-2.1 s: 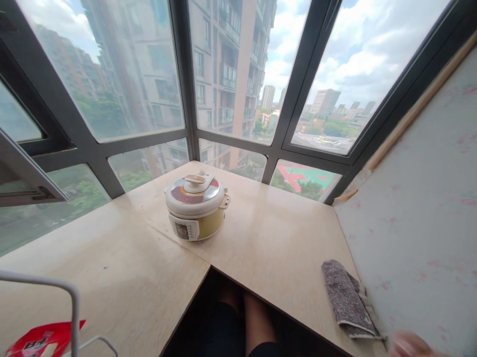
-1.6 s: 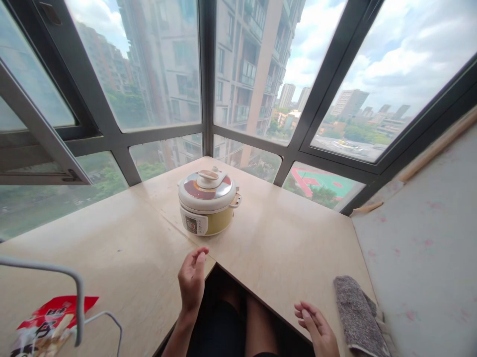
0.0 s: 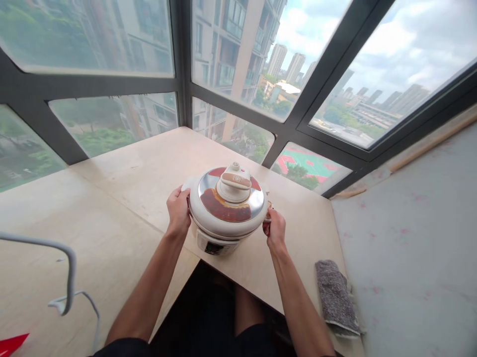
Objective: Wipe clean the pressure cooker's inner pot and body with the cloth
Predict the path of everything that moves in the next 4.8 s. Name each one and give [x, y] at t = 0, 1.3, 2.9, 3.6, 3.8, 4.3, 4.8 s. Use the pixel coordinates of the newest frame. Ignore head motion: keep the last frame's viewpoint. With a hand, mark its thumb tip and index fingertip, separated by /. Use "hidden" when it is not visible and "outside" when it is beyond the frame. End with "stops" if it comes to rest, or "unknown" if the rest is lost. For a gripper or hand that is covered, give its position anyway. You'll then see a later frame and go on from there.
yellow and white pressure cooker body: [223, 236] [271, 260] [267, 252] stops
white and maroon cooker lid: [228, 197] [287, 221] [285, 219] [292, 224] [291, 222] stops
left hand: [192, 190]/[191, 187] [253, 208]/[244, 196] [240, 231]/[243, 227] stops
right hand: [270, 208]/[269, 218] [333, 246]/[321, 256] [333, 247]/[324, 257] [335, 249]/[324, 257] [336, 248]/[340, 242] [306, 209]/[310, 196] [283, 200]/[291, 198]

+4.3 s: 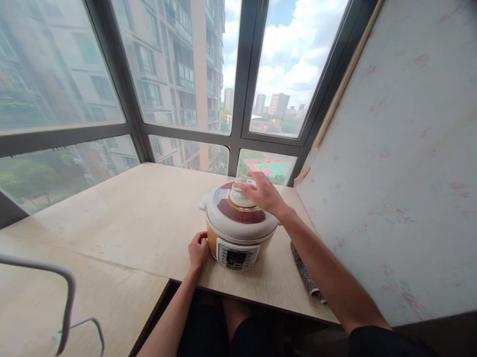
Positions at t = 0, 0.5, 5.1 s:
right hand: [241, 185]/[245, 177] [226, 187]/[237, 186] [233, 190]/[234, 190]

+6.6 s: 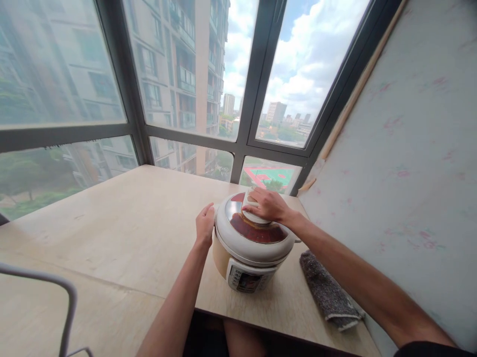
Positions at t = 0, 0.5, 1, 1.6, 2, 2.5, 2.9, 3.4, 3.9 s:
white and maroon cooker lid: [255, 224] [254, 224] [255, 224] [291, 185] [304, 199] [293, 211] [290, 215] stops
right hand: [243, 208]/[252, 202] [242, 200]/[250, 197] [244, 196]/[253, 195] [288, 161]/[291, 177] [300, 180]/[305, 185] [288, 198]/[293, 201] [285, 203]/[291, 204] [284, 207]/[290, 206] [286, 212]/[290, 205]

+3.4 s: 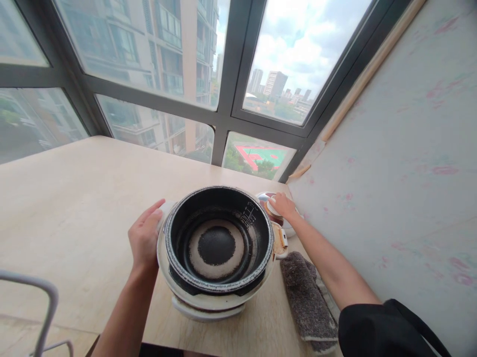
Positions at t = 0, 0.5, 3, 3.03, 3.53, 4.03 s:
white and maroon cooker lid: [273, 211] [273, 209] [292, 226] stops
black and copper inner pot: [218, 239] [218, 239] [86, 301] [77, 310] hidden outside
left hand: [165, 212]/[165, 202] [161, 211]/[163, 203] outside/[5, 214] outside unknown
right hand: [270, 199]/[277, 197] [272, 205]/[277, 196] [239, 206]/[241, 194] [243, 205]/[244, 191] [442, 286]/[421, 235] [358, 317]/[351, 278]

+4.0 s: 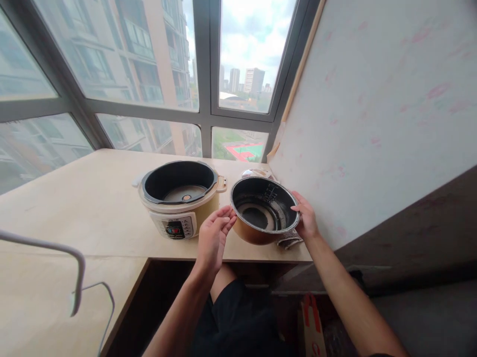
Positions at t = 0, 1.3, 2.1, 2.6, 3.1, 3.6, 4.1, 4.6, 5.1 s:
black and copper inner pot: [264, 210] [253, 213] [257, 216] [258, 217] [254, 218] [259, 216] stops
gray-purple cloth: [291, 240] hidden [303, 233] [303, 235] [273, 205] [245, 214] [248, 223] [244, 216] [254, 212]

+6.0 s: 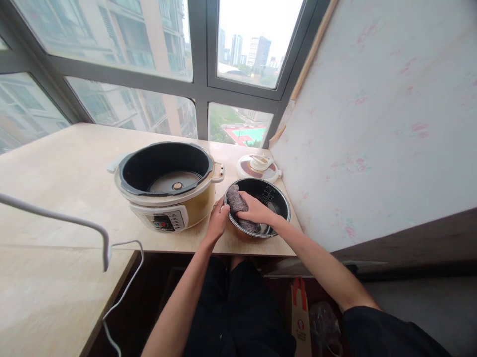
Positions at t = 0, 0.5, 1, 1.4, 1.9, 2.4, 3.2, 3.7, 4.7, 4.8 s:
gray-purple cloth: [241, 208] [250, 218] [270, 219] [266, 192] [243, 185] [246, 209] [246, 215] [252, 225] [250, 222] [253, 226]
right hand: [238, 214]/[235, 194] [257, 219]/[241, 212] [292, 220]/[272, 218] [274, 194]/[266, 187] [248, 191]/[242, 173] [244, 210]/[238, 198] [234, 211]/[242, 195] [254, 230]/[235, 224] [240, 219]/[235, 210] [245, 226]/[234, 218]

